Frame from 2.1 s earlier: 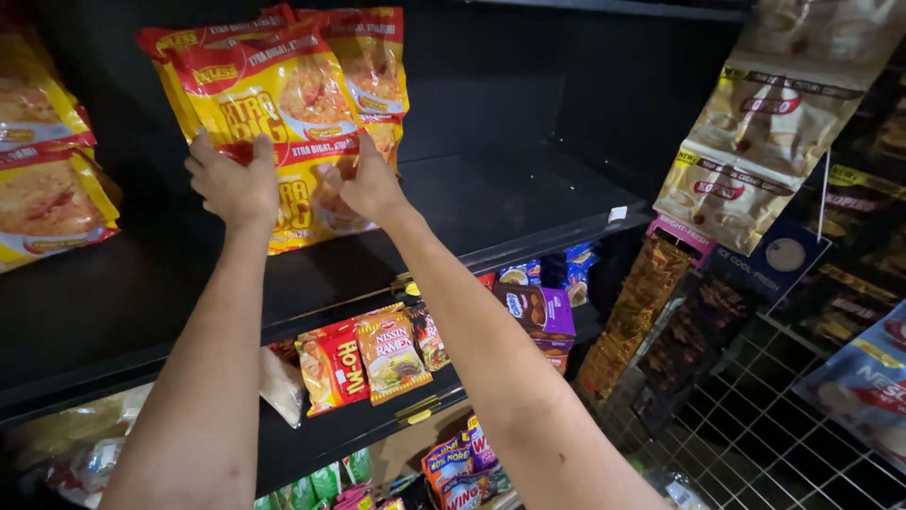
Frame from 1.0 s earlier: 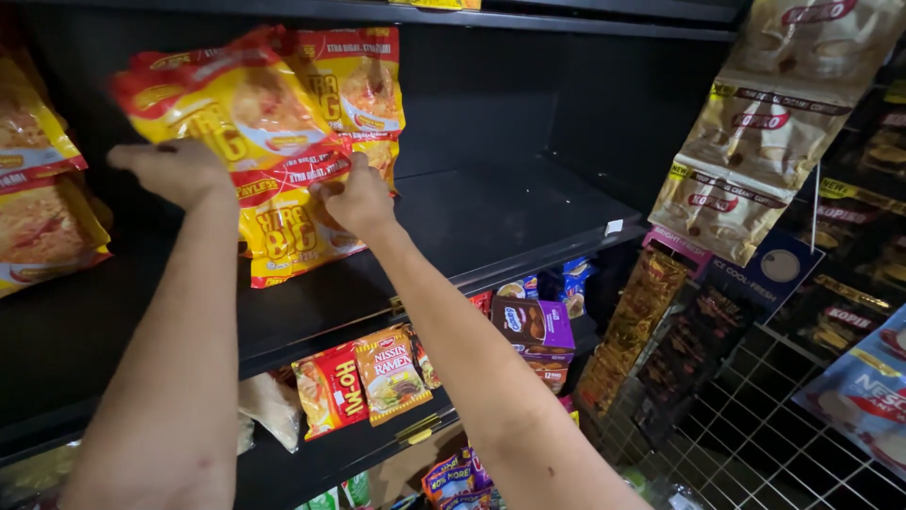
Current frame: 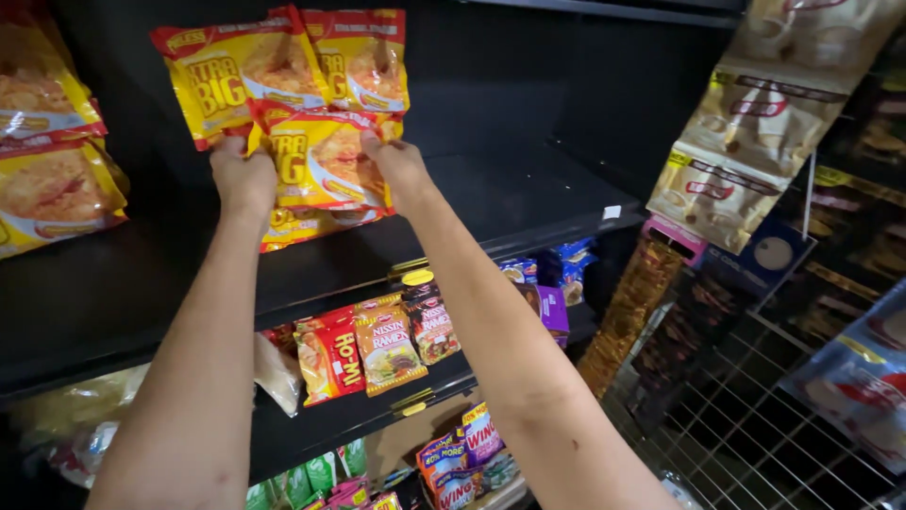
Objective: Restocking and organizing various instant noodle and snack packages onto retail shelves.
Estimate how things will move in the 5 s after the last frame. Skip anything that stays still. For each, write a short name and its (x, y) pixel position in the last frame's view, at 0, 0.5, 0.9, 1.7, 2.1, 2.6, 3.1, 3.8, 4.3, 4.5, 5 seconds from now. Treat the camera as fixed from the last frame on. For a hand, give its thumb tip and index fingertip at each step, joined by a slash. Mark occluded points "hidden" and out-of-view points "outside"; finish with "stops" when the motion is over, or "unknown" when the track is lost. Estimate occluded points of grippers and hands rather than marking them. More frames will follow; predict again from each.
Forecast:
yellow Xtra Big noodle packet: (320, 159) (385, 186) (454, 259) outside outside outside outside outside outside outside outside
left hand: (259, 149)/(250, 137) (322, 159)/(325, 161) (404, 186)/(401, 194) (550, 385)/(536, 398) (634, 473)/(610, 498) outside outside outside outside outside outside
right hand: (366, 134)/(365, 143) (448, 143)/(435, 161) (541, 210)/(528, 230) (716, 500)/(689, 509) outside outside outside outside outside outside outside

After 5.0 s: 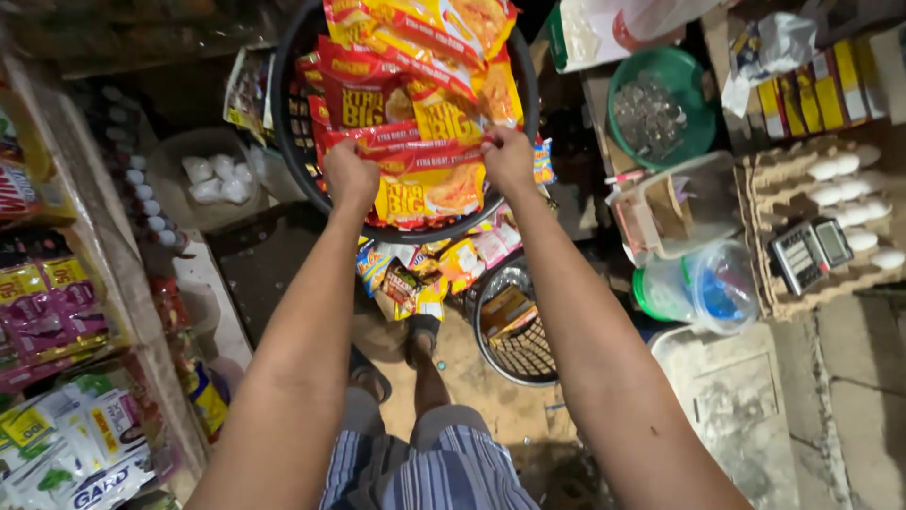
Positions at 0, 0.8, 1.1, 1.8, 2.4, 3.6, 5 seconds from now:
yellow Xtra Big noodle packet: (422, 181) (424, 183) (423, 187) (381, 227) stops
left hand: (362, 164)/(363, 149) (368, 180)/(373, 173) (362, 178)/(356, 169) outside unknown
right hand: (485, 143)/(487, 138) (475, 160)/(479, 148) (486, 156)/(497, 138) (64, 42)/outside unknown

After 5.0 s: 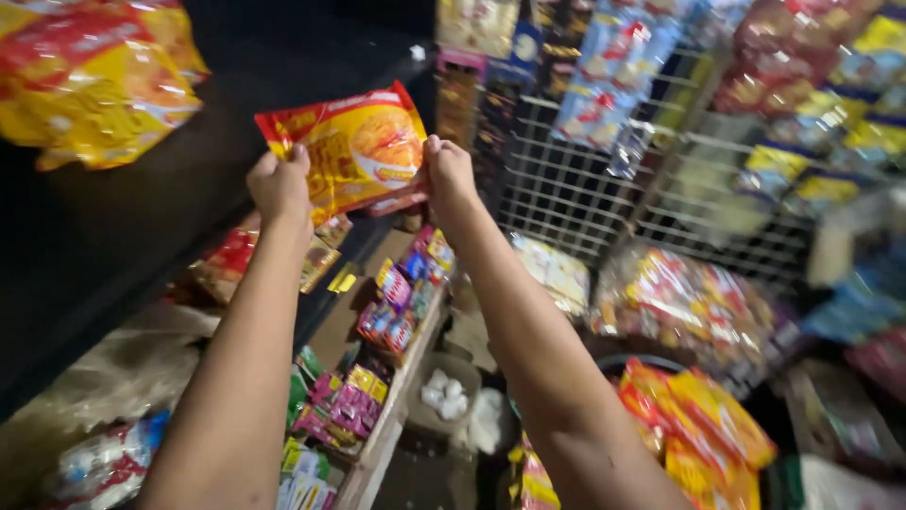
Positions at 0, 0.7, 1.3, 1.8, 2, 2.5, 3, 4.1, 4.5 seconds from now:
yellow Xtra Big noodle packet: (351, 150) (472, 300) (575, 322) (588, 345) (605, 345) (607, 354) (589, 334) (650, 361) (707, 383)
left hand: (301, 143)/(304, 147) (474, 260)/(473, 264) (507, 290)/(500, 285) (590, 295)/(586, 297) (593, 292)/(589, 293) (586, 288)/(581, 286) (541, 256)/(535, 262) (603, 319)/(607, 304) (639, 340)/(643, 325)
right hand: (432, 134)/(416, 149) (493, 252)/(499, 231) (587, 267)/(583, 275) (586, 285)/(593, 293) (599, 294)/(598, 290) (587, 306)/(593, 308) (622, 303)/(624, 305) (685, 303)/(674, 314) (714, 352)/(697, 360)

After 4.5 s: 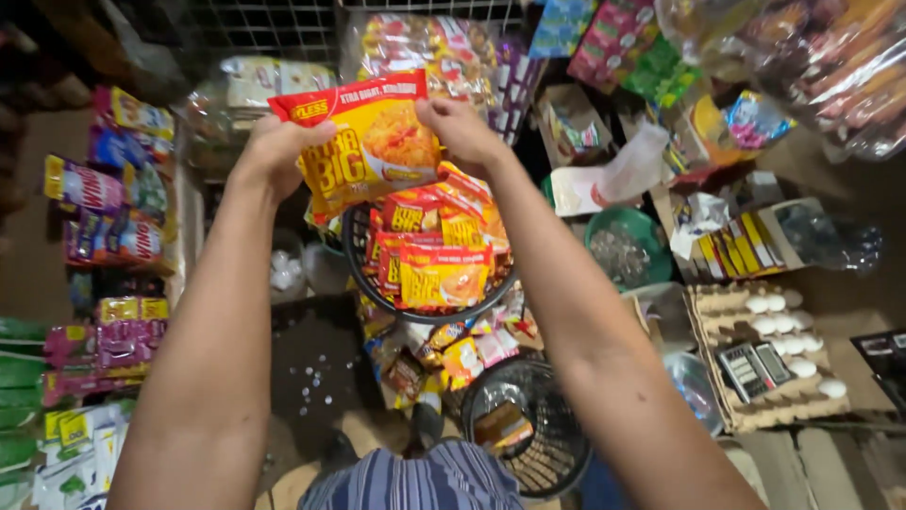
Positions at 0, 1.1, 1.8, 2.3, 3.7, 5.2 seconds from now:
yellow Xtra Big noodle packet: (365, 142) (461, 184) (402, 222) stops
left hand: (333, 127)/(335, 106) (429, 206)/(392, 179) (398, 214)/(376, 191) (210, 189)/(162, 162) outside outside
right hand: (417, 101)/(410, 119) (479, 202)/(483, 204) (427, 188)/(437, 189) (229, 146)/(245, 147) outside outside

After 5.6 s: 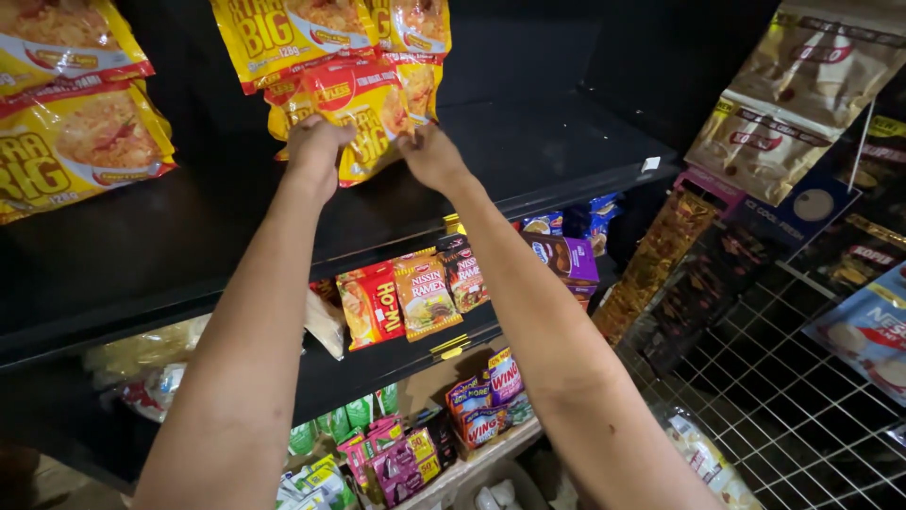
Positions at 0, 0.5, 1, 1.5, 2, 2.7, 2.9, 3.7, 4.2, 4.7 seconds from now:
yellow Xtra Big noodle packet: (357, 120) (408, 135) (449, 178) (479, 306) outside outside outside outside outside outside
left hand: (352, 127)/(347, 116) (349, 111)/(355, 114) (380, 146)/(383, 149) (423, 241)/(441, 247) (590, 400)/(578, 401) outside/(599, 471) outside outside outside outside
right hand: (398, 138)/(411, 143) (468, 125)/(466, 139) (540, 172)/(523, 196) (569, 327)/(568, 356) (578, 432)/(573, 423) outside outside outside outside outside

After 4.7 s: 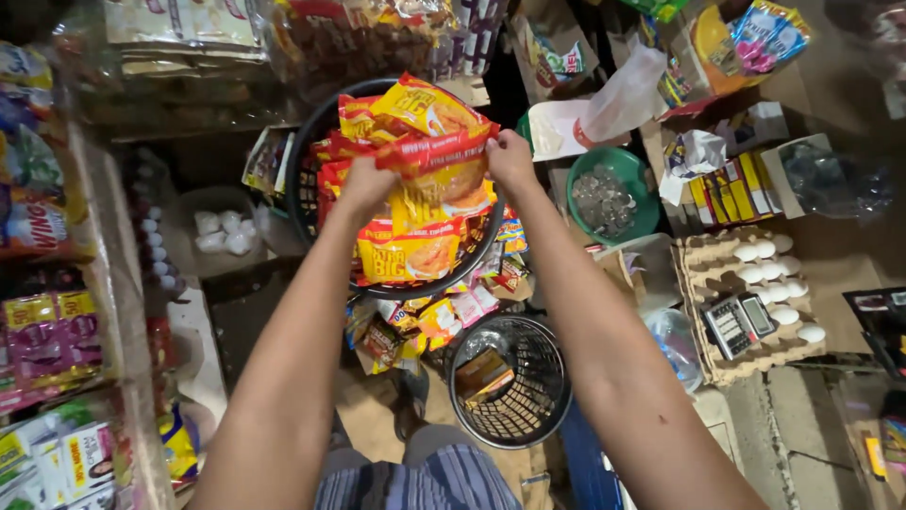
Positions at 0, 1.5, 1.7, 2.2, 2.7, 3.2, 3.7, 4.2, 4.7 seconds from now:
yellow Xtra Big noodle packet: (439, 173) (381, 189) (376, 182) (363, 221) hidden hidden hidden hidden hidden
left hand: (400, 173)/(403, 168) (449, 215)/(449, 168) (446, 208)/(443, 162) (288, 194)/(240, 133) outside outside unknown
right hand: (487, 138)/(486, 145) (452, 180)/(472, 158) (449, 170)/(457, 156) (338, 122)/(336, 119) outside outside unknown

